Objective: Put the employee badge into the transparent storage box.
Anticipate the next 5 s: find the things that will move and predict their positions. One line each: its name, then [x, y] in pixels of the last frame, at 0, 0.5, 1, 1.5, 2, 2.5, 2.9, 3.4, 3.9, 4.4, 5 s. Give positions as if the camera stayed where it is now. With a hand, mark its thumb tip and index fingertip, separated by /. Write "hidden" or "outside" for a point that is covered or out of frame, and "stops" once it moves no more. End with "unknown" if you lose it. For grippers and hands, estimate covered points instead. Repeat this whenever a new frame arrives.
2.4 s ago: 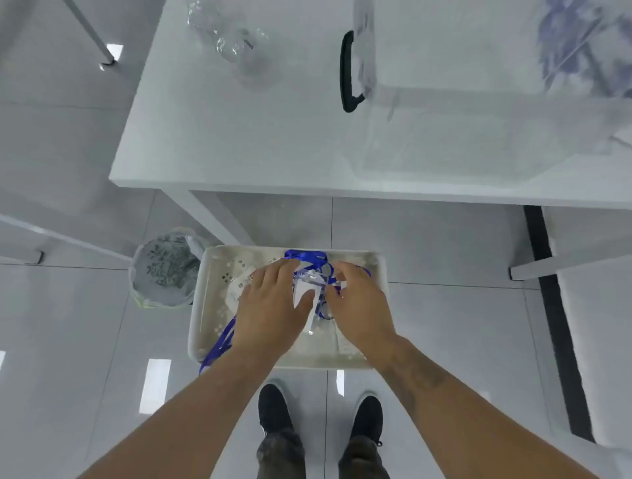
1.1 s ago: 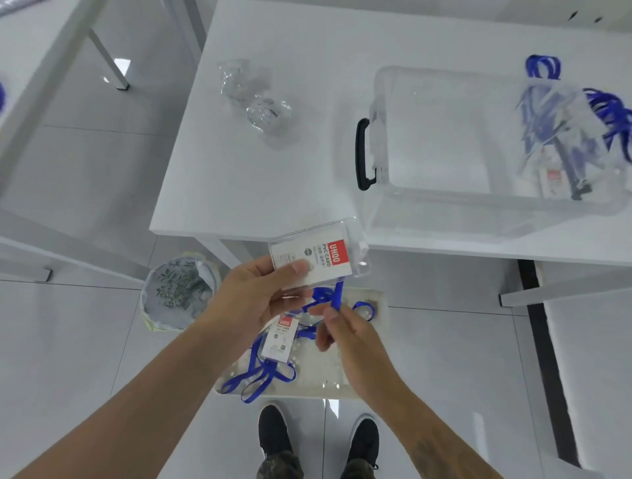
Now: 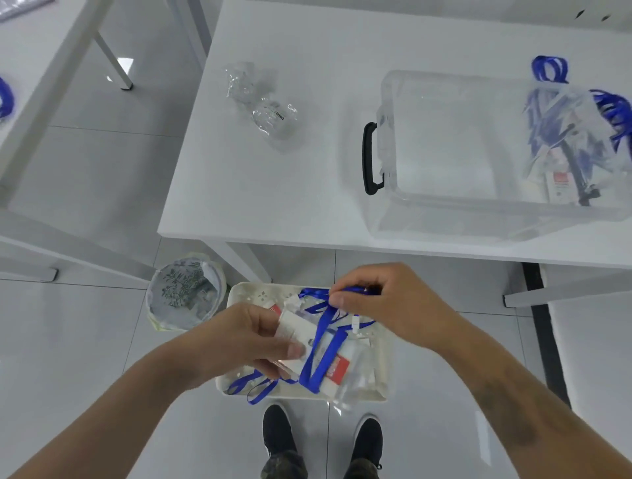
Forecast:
employee badge with blue lanyard: [321, 358] [314, 319] [400, 232] [462, 174] [458, 186] [475, 176] [462, 179] stops
employee badge with blue lanyard: [289, 345] [289, 345] [289, 345] [289, 345] [289, 345] [289, 345] [289, 345] [289, 345] [289, 335] [299, 330] [297, 308]
left hand: [311, 357]/[308, 350] [294, 317]/[293, 321] [379, 219]/[385, 217] [450, 145]/[448, 149] [440, 168]/[446, 165] [470, 152]/[477, 144] [537, 101]/[546, 103] [283, 315]/[290, 313] [284, 347]/[286, 329] [292, 354]/[294, 338] [285, 318]/[292, 312]
right hand: [332, 294]/[330, 297] [314, 329]/[291, 317] [430, 200]/[455, 183] [510, 139]/[495, 136] [511, 165]/[517, 154] [534, 144]/[523, 139] [581, 113]/[569, 105] [350, 345]/[342, 336] [297, 316]/[299, 305] [318, 317]/[313, 316] [331, 313]/[322, 310]

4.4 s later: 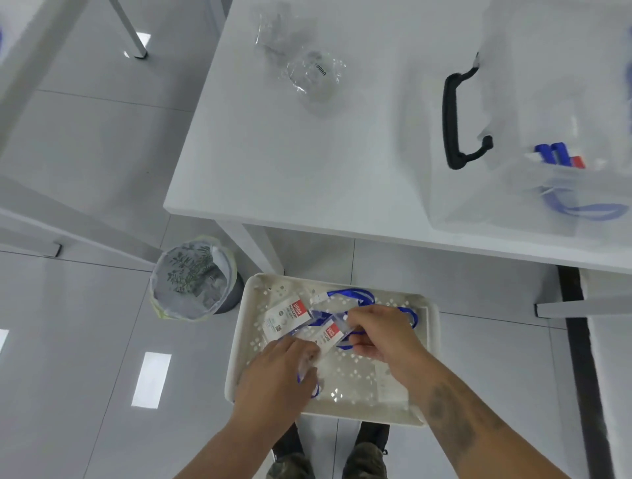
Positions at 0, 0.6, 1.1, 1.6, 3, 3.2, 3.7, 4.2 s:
employee badge with blue lanyard: [326, 336] [334, 314] [365, 312] [341, 357] [416, 280] [575, 218] outside [570, 201]
left hand: [319, 366]/[321, 346] [326, 329]/[331, 320] [349, 322]/[354, 313] [321, 329]/[325, 349] [368, 249]/[386, 240] [486, 183]/[521, 157] outside [529, 191]/[535, 185]
right hand: [350, 323]/[344, 320] [381, 325]/[367, 319] [373, 309]/[374, 301] [380, 312]/[371, 317] [444, 284]/[479, 276] outside outside [610, 168]/[595, 165]

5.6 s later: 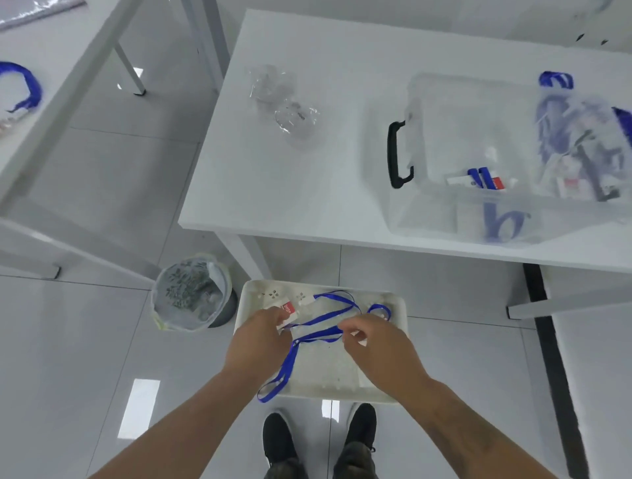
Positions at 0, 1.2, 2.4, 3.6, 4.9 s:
employee badge with blue lanyard: [284, 313] [307, 305] [327, 271] [543, 159] [446, 183]
left hand: [282, 323]/[289, 310] [299, 307]/[299, 295] [310, 267]/[311, 265] [525, 134]/[540, 117] [482, 130]/[449, 119]
right hand: [344, 331]/[335, 323] [370, 306]/[369, 295] [341, 327]/[341, 352] [607, 115]/outside [467, 149]/[459, 140]

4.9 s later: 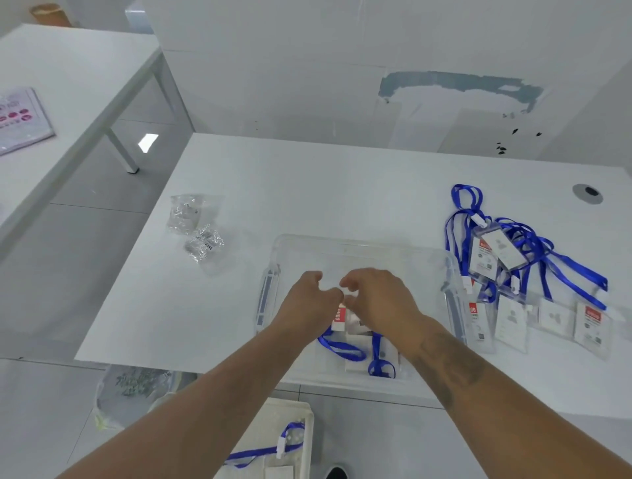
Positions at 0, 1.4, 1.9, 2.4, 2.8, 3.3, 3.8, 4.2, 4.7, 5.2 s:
employee badge with blue lanyard: [279, 472] outside [233, 462] [223, 428] outside outside [182, 473] outside [260, 468] [370, 350]
left hand: [337, 290]/[320, 267] outside [211, 464]/[215, 451] [197, 425]/[200, 422] [171, 471]/[176, 465] outside [159, 457]/[155, 461] outside [228, 440]/[230, 438] [338, 322]/[355, 316]
right hand: [343, 292]/[341, 278] [273, 471]/[263, 452] [246, 442]/[245, 445] outside [213, 444]/[205, 459] [185, 473]/[181, 473] outside outside [262, 477]/[263, 459] [399, 324]/[389, 317]

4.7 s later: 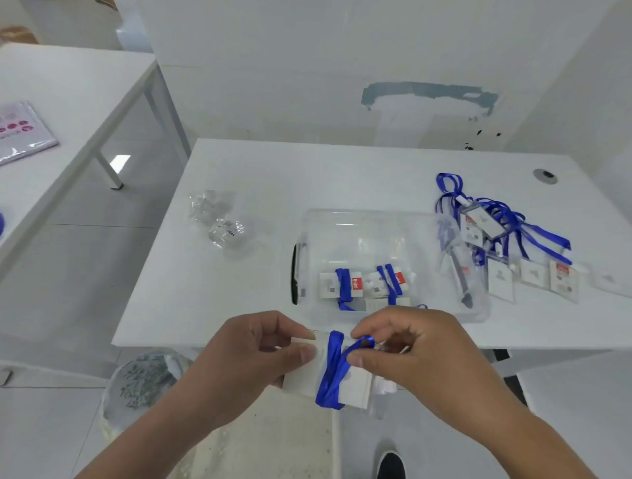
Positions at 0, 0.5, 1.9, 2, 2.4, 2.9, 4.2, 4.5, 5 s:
employee badge with blue lanyard: [334, 371] [408, 281] [348, 305] stops
employee badge with blue lanyard: [485, 221] [485, 221] [485, 221] [485, 221] [485, 221] [484, 219] [510, 154] [511, 150] [509, 148]
left hand: [306, 350]/[309, 347] [377, 260]/[390, 254] [354, 235]/[360, 233] [366, 231]/[374, 226] [481, 202]/[486, 200] [510, 213]/[497, 211] [538, 125]/[534, 132] [524, 125]/[526, 130] [544, 117]/[532, 128]
right hand: [347, 360]/[349, 343] [426, 258]/[418, 252] [362, 282]/[355, 273] [375, 269]/[367, 259] [521, 216]/[512, 206] [524, 209]/[512, 205] [541, 146]/[533, 148] [551, 142]/[542, 152] [548, 145]/[558, 152]

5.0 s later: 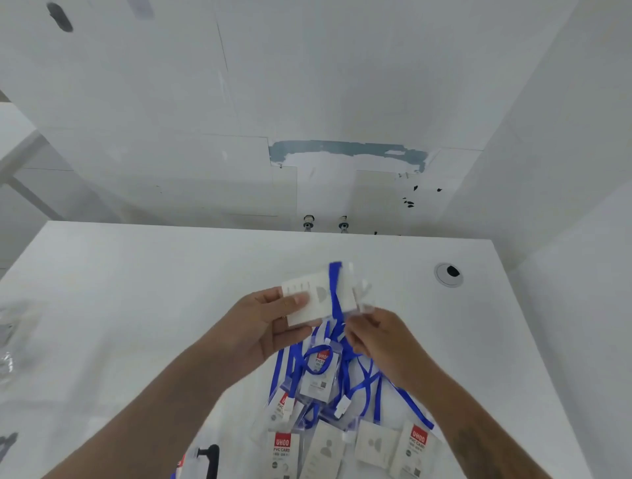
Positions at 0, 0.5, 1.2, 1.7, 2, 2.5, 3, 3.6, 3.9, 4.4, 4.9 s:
employee badge with blue lanyard: [321, 295] [331, 355] [304, 376] [193, 435] [136, 469] [149, 466] [154, 457] [154, 457] [154, 457] [154, 457] hidden
employee badge with blue lanyard: [319, 375] [319, 375] [319, 375] [319, 375] [319, 375] [319, 375] [319, 375] [319, 375] [319, 375] [319, 373] [329, 350]
left hand: [307, 297]/[316, 294] [312, 344]/[315, 341] [281, 378]/[287, 372] [144, 455]/[151, 445] [80, 467]/[82, 471] [126, 457]/[120, 469] [108, 447]/[116, 440] [268, 384]/[277, 386] [301, 383]/[299, 383] [312, 370]/[306, 352] [317, 358]/[319, 354]
right hand: [343, 316]/[338, 339] [357, 313]/[348, 314] [314, 378]/[318, 372] [186, 434]/[180, 423] [127, 461]/[122, 452] [159, 476]/[150, 476] [131, 476]/[118, 472] [336, 388]/[334, 376] [337, 378]/[331, 371] [324, 350]/[331, 331] [361, 351]/[353, 350]

